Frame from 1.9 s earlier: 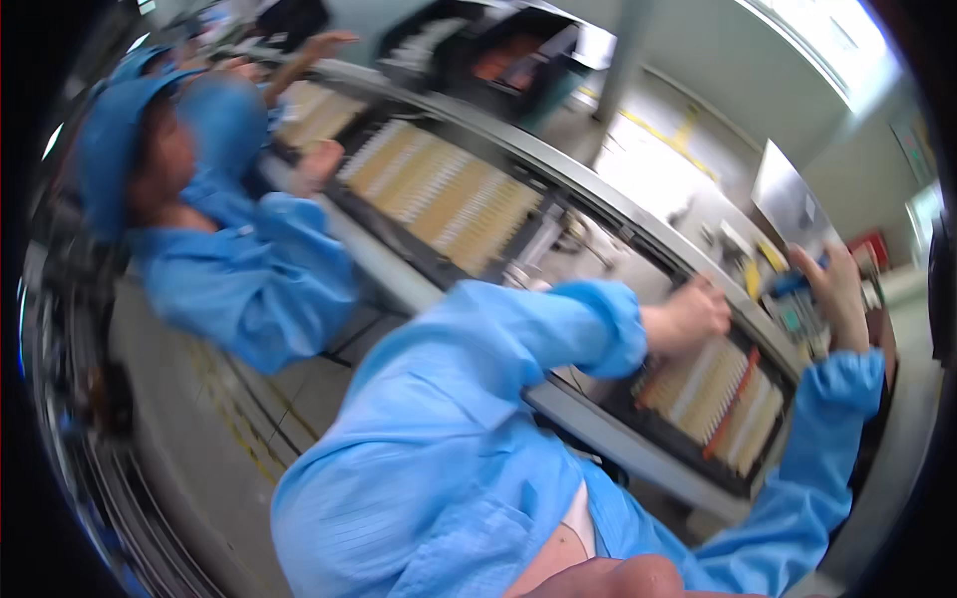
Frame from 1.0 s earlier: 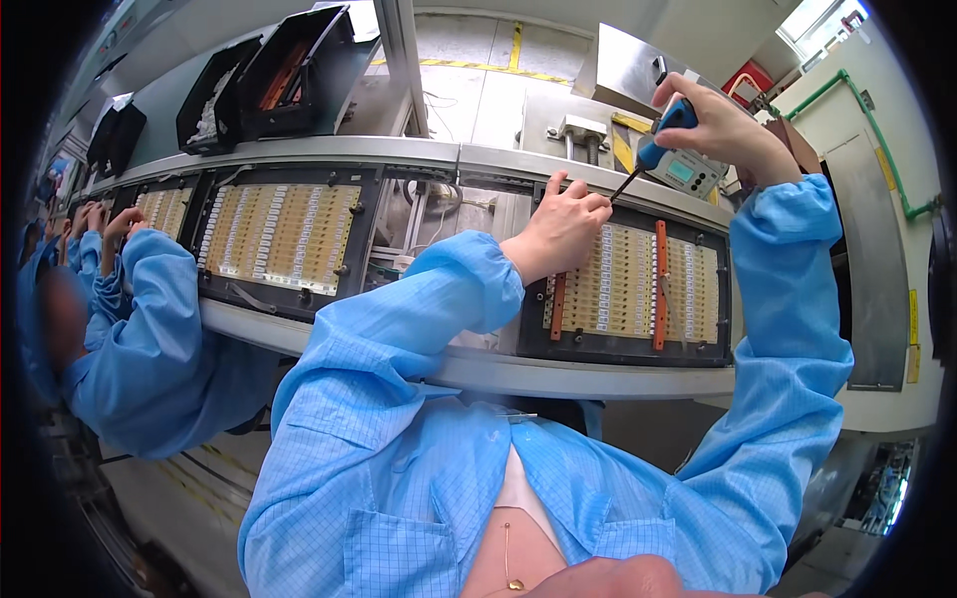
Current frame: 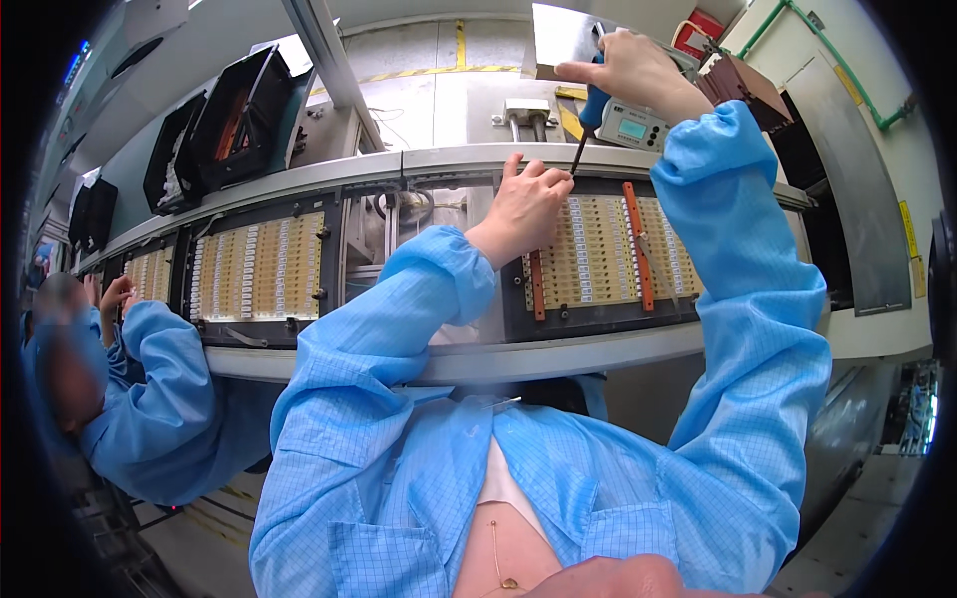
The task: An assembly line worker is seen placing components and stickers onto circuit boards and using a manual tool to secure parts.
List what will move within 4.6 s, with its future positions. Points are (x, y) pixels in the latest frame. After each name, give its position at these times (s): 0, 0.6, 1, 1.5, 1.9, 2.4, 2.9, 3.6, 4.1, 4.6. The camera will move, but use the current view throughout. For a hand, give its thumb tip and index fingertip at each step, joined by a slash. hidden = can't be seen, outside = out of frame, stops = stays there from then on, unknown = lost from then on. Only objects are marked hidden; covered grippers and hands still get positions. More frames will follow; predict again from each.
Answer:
blue-handled screwdriver: (592, 114) (646, 113) (483, 170) (244, 116) (315, 84) (296, 93) (263, 136) stops
left hand: (548, 208)/(565, 186) (569, 219)/(584, 198) (460, 210)/(480, 225) (226, 151)/(215, 162) (287, 134)/(278, 113) (291, 137)/(290, 133) (525, 210)/(543, 207) (520, 218)/(538, 215) (348, 305)/(351, 294) (320, 324)/(318, 305)
right hand: (564, 81)/(609, 66) (657, 116)/(682, 127) (464, 259)/(467, 225) (542, 318)/(544, 301) (572, 340)/(576, 327) (547, 327)/(562, 310) (542, 316)/(550, 296) (542, 320)/(552, 299) (638, 234)/(645, 220) (637, 232)/(640, 220)

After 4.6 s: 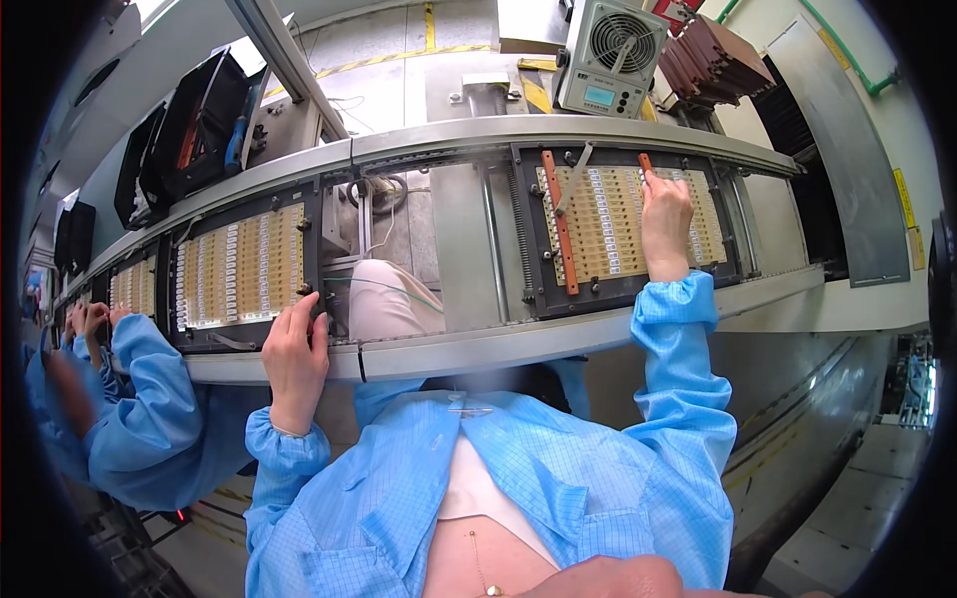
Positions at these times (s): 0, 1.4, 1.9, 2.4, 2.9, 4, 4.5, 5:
black circuit board carrier: (241, 269) (297, 268) (334, 251) stops
left hand: (318, 316)/(314, 295) (436, 353)/(448, 329) (446, 380)/(465, 357) (341, 383)/(350, 372) (296, 371)/(301, 360) (203, 135)/(190, 143) (201, 138)/(189, 139) (248, 168)/(262, 157)
right hand: (646, 186)/(648, 174) (523, 305)/(540, 306) (521, 403)/(534, 396) (444, 362)/(444, 338) (458, 404)/(463, 397) (524, 400)/(529, 392) (528, 407)/(535, 397) (397, 295)/(401, 264)

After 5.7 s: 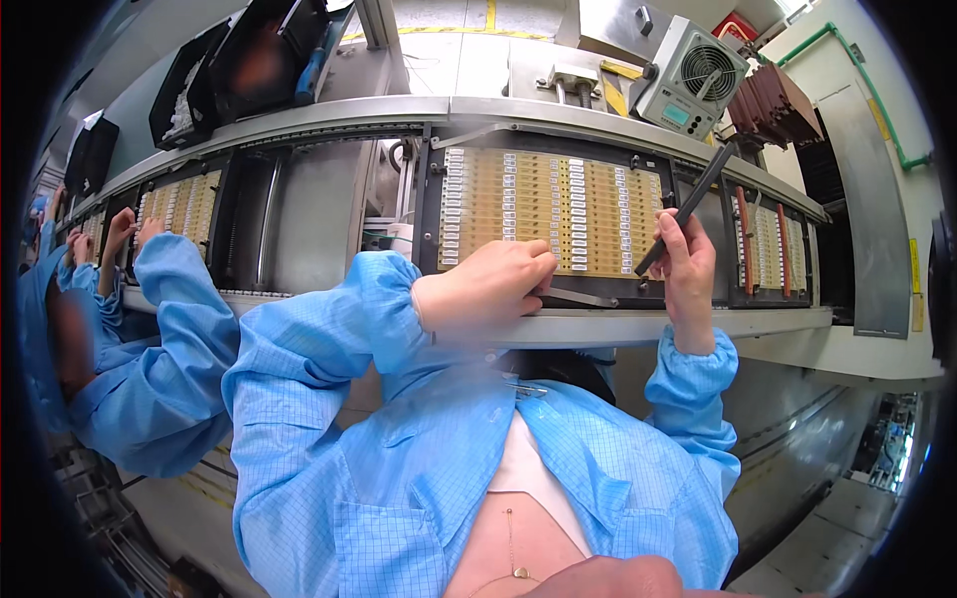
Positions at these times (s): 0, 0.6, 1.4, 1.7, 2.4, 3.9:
black hold-down bar: (686, 208) (547, 207) (511, 220) (513, 218) (523, 218) (511, 228)
black hold-down bar: (689, 205) (567, 206) (588, 219) (590, 222) (594, 219) (576, 212)
left hand: (538, 301)/(535, 282) (554, 191)/(548, 201) (516, 195)/(520, 183) (511, 197)/(518, 187) (509, 195)/(521, 185) (545, 174)/(561, 155)
right hand: (666, 217)/(658, 214) (549, 249)/(566, 225) (591, 225)/(594, 194) (638, 223)/(625, 184) (585, 221)/(591, 184) (598, 203)/(582, 187)

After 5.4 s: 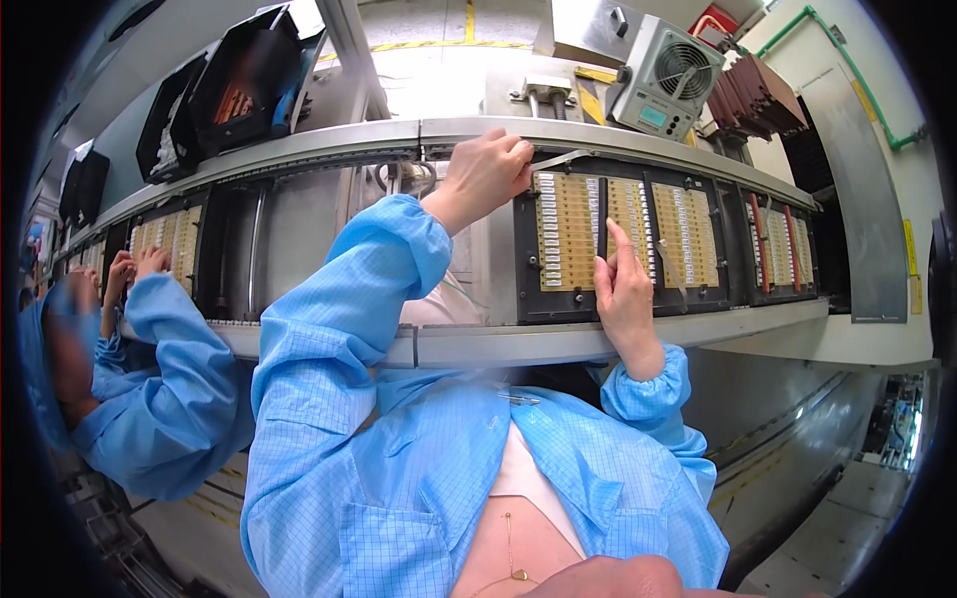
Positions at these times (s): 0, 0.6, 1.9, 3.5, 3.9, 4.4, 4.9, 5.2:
black hold-down bar: (603, 227) (612, 224) (608, 228) (549, 217) (555, 229) stops
left hand: (523, 163)/(518, 162) (516, 175)/(508, 166) (510, 158)/(505, 147) (508, 166)/(507, 153) (521, 146)/(513, 141) (545, 197)/(531, 190) (536, 203)/(534, 195) (533, 219)/(533, 204)
right hand: (601, 260)/(612, 219) (594, 259)/(613, 218) (582, 268)/(578, 237) (552, 245)/(557, 208) (543, 281)/(554, 236) (534, 280)/(548, 238) stops

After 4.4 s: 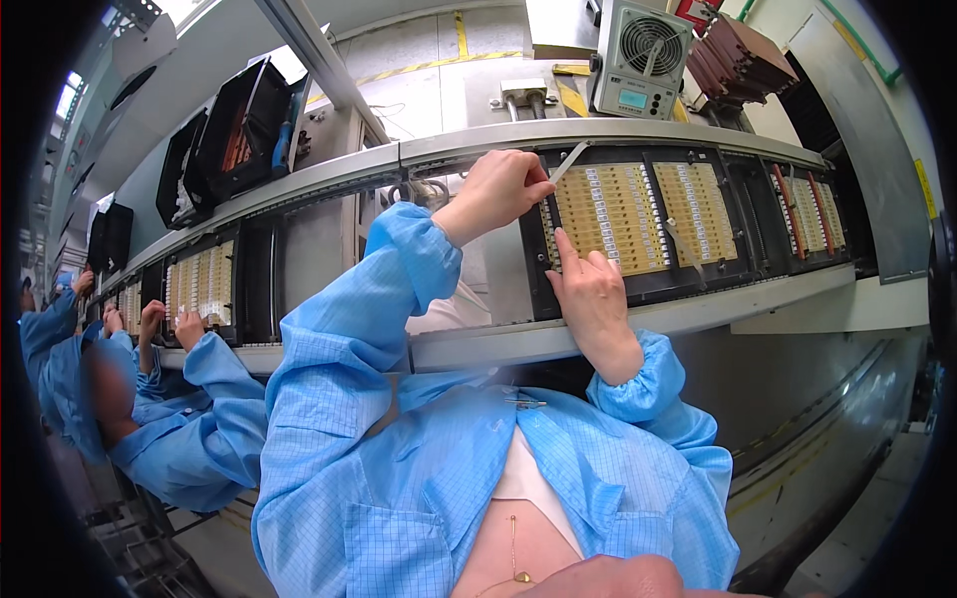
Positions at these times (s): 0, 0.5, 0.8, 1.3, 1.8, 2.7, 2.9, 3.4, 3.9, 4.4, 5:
black circuit board carrier: (200, 284) (200, 284) (200, 284) (200, 284) (200, 284) (200, 284) (200, 284) (195, 285) (207, 289) (205, 287) (219, 300)
left hand: (551, 191)/(537, 186) (542, 198)/(541, 190) (541, 214)/(540, 200) (544, 259)/(536, 246) (510, 249)/(510, 219) (443, 276)/(457, 241) (341, 255)/(332, 232) (271, 281)/(254, 279) (282, 288)/(267, 285) (285, 282)/(270, 278) (284, 280)/(269, 278)
right hand: (552, 275)/(559, 232) (552, 275)/(558, 233) (551, 279)/(560, 230) (588, 303)/(600, 251) (622, 287)/(630, 271) (533, 280)/(521, 266) (497, 249)/(475, 239) (437, 249)/(422, 245) (446, 266)/(434, 260) (458, 265)/(448, 258) (462, 268)/(456, 260)

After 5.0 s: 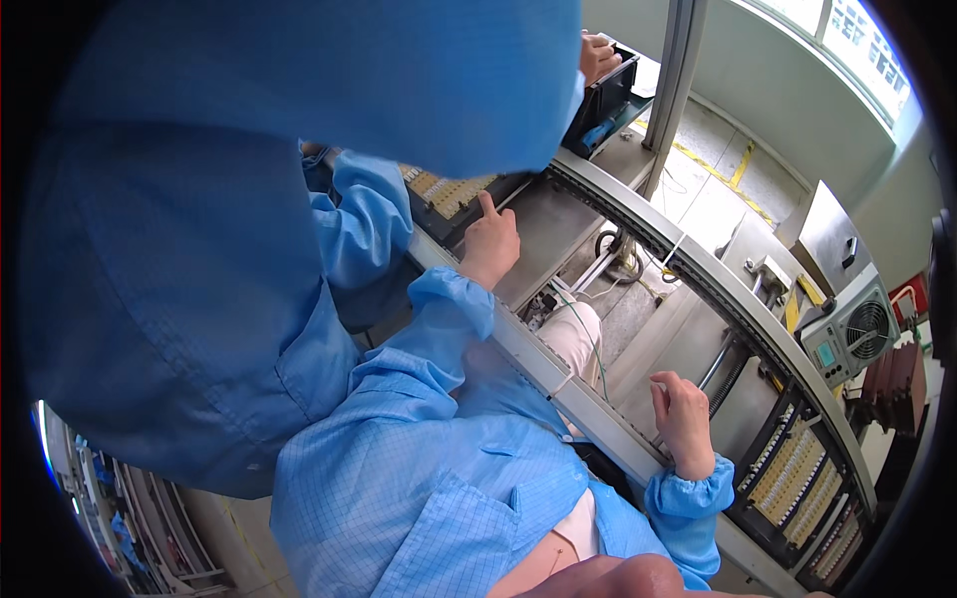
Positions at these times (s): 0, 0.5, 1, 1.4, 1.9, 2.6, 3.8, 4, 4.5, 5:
black circuit board carrier: (446, 188) (444, 193) (448, 166) (452, 167) (495, 197) (573, 269) (643, 335) stops
small white connector: hidden hidden hidden hidden hidden (509, 282) (588, 291) (573, 274) (642, 257) (681, 303)
left hand: (513, 236)/(502, 221) (510, 229)/(503, 217) (515, 226)/(511, 217) (522, 226)/(518, 218) (575, 284)/(570, 274) (651, 404)/(656, 386) (579, 300)/(585, 290) (573, 254)/(588, 260) (630, 252)/(641, 269) (676, 276)/(684, 310)
right hand: (656, 387)/(658, 377) (655, 388)/(658, 378) (662, 391)/(666, 385) (665, 387)/(667, 381) (669, 386)/(671, 381) (681, 375)/(684, 368) (582, 367)/(577, 349) (576, 365)/(567, 346) (622, 364)/(620, 348) (683, 320)/(688, 305)

